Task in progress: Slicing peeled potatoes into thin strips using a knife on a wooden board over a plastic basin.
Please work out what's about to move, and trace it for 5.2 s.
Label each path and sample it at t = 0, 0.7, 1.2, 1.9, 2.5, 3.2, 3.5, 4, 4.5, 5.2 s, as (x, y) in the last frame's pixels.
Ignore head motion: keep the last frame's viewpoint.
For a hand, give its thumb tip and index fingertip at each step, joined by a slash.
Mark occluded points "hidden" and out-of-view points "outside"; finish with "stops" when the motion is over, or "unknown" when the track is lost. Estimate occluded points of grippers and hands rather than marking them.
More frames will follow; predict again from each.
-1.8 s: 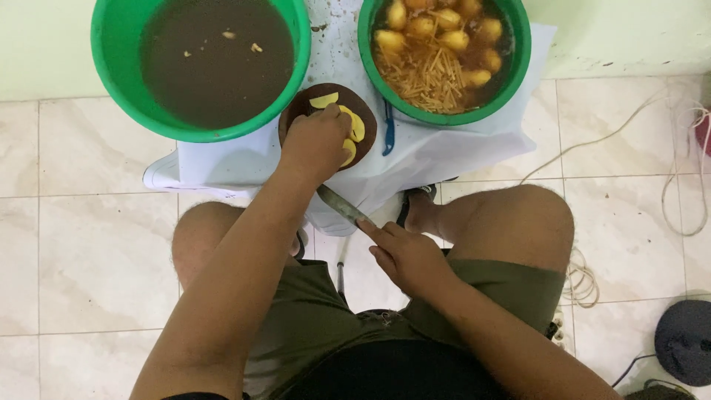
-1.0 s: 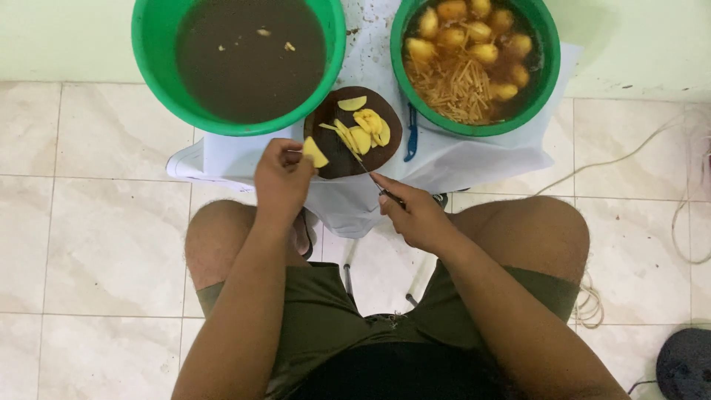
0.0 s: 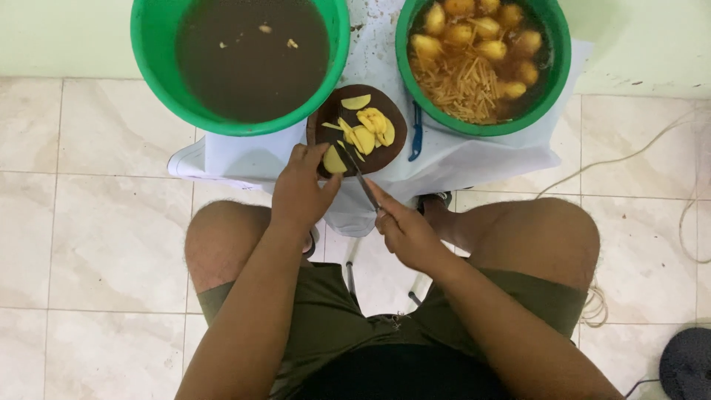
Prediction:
kitchen knife with steel blade: (364, 184) (366, 180) (356, 184) (348, 171) (349, 184) (346, 183) (346, 181) (349, 169) (344, 176) (345, 184)
right hand: (386, 217)/(370, 185) (392, 222)/(377, 190) (380, 221)/(366, 191) (370, 211)/(356, 176) (370, 221)/(358, 188) (367, 221)/(353, 189) (365, 217)/(352, 185) (369, 211)/(358, 178) (364, 216)/(353, 184) (365, 223)/(352, 190)

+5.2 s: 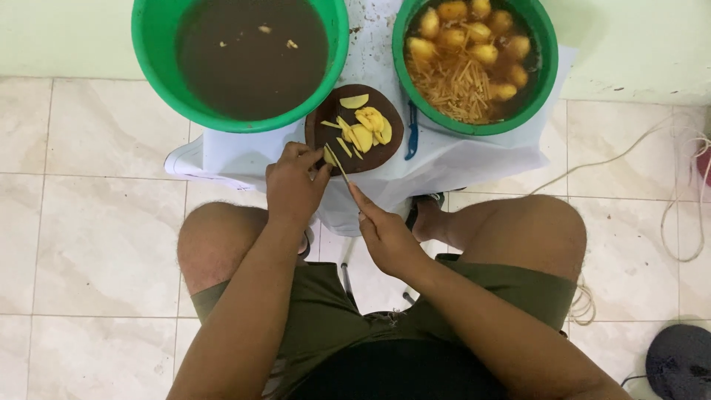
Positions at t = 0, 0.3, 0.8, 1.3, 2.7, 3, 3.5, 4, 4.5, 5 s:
kitchen knife with steel blade: (345, 179) (344, 177) (345, 172) (343, 181) (361, 171) (361, 166) (381, 184) (373, 192) (360, 181) (369, 167)
left hand: (327, 164)/(322, 152) (326, 165)/(322, 153) (326, 165)/(321, 153) (322, 164)/(321, 155) (331, 150)/(329, 146) (341, 157)/(344, 144) (361, 148)/(349, 136) (367, 143)/(362, 131) (315, 163)/(313, 157) (324, 159)/(317, 142)
right hand: (365, 217)/(352, 185) (365, 218)/(351, 184) (361, 207)/(350, 173) (361, 219)/(350, 187) (373, 204)/(362, 170) (379, 196)/(369, 173) (405, 227)/(394, 198) (397, 226)/(382, 197) (380, 198)/(363, 182) (386, 188)/(371, 165)

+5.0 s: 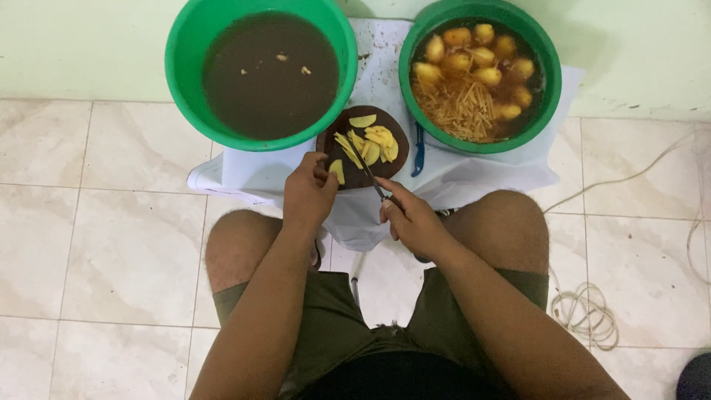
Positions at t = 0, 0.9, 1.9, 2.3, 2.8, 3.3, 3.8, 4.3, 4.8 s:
kitchen knife with steel blade: (374, 182) (357, 185) (359, 184) (358, 185) (359, 175) (357, 187) (357, 179) (353, 184) (355, 184)
right hand: (390, 202)/(377, 180) (383, 225)/(365, 194) (387, 222)/(367, 200) (387, 223)/(368, 197) (384, 215)/(369, 186) (382, 223)/(366, 197) (381, 215)/(367, 187) (377, 219)/(362, 193) (381, 222)/(366, 195)

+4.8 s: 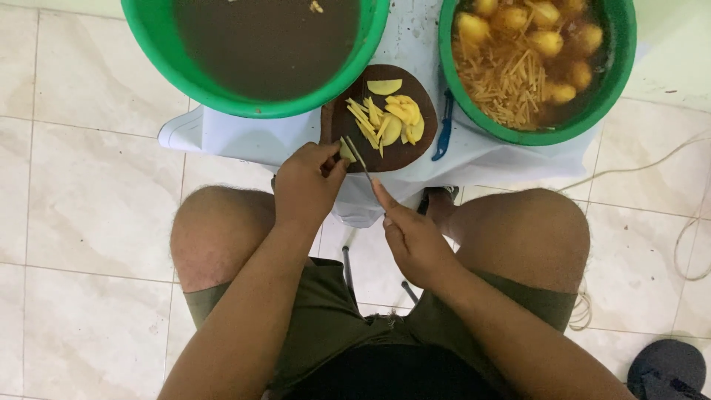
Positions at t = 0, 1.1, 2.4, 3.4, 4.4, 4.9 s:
kitchen knife with steel blade: (367, 172) (361, 176) (368, 158) (391, 196) (381, 185) (374, 180)
yellow potato slice: (390, 131) (390, 131) (390, 131) (390, 131) (368, 124) (354, 119)
left hand: (342, 161)/(339, 148) (341, 160)/(337, 150) (340, 153)/(337, 145) (387, 143)/(379, 135) (402, 123)/(401, 118) (348, 125)/(344, 105)
right hand: (394, 222)/(379, 187) (389, 224)/(371, 191) (391, 210)/(379, 174) (404, 233)/(390, 204) (404, 227)/(389, 194) (392, 208)/(376, 178)

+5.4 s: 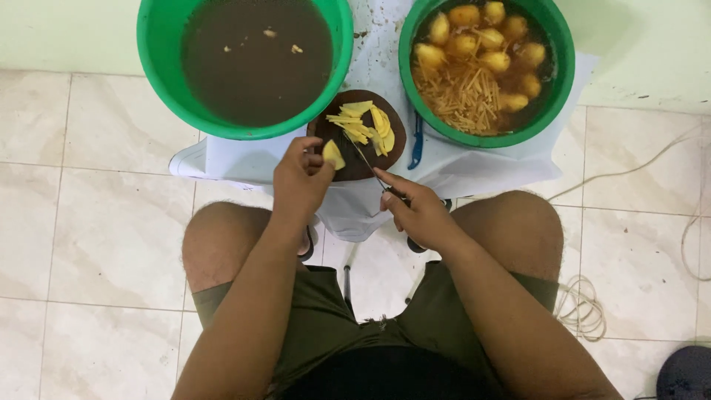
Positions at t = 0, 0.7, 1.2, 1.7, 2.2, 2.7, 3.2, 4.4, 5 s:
kitchen knife with steel blade: (370, 168) (351, 175) (355, 169) (351, 173) (352, 164) (347, 171) (349, 171) (346, 178) (344, 179)
right hand: (389, 193)/(376, 168) (383, 214)/(366, 186) (384, 210)/(369, 180) (377, 214)/(362, 183) (376, 208)/(362, 177) (373, 210)/(359, 180) (373, 213)/(360, 181) (369, 222)/(354, 190) (367, 222)/(351, 191)

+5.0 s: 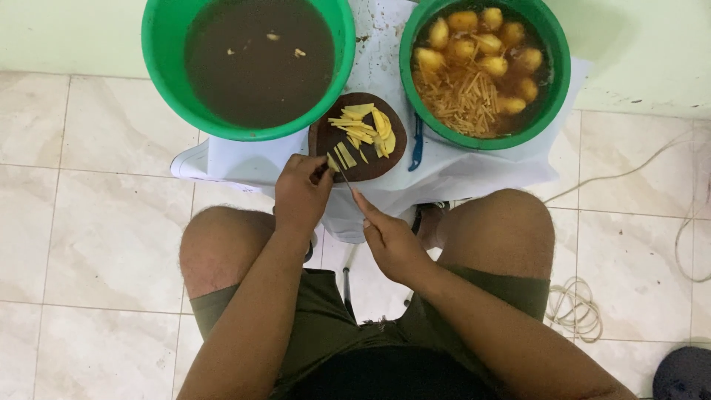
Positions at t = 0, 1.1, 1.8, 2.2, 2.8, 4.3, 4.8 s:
kitchen knife with steel blade: (347, 181) (344, 187) (364, 168) (363, 175) (365, 178) (377, 183) (359, 181)
half-moon potato slice: (360, 110) (360, 110) (360, 110) (364, 101) (372, 87) (334, 166) (338, 161)
left hand: (328, 170)/(324, 159) (324, 170)/(322, 163) (342, 139)/(342, 130) (365, 110)/(369, 102) (370, 92)/(366, 86) (331, 177)/(324, 167) (341, 171)/(328, 154)
right hand: (369, 224)/(353, 193) (367, 230)/(355, 199) (388, 208)/(374, 179) (388, 212)/(374, 185) (389, 212)/(373, 183) (397, 213)/(380, 180) (385, 219)/(371, 190)

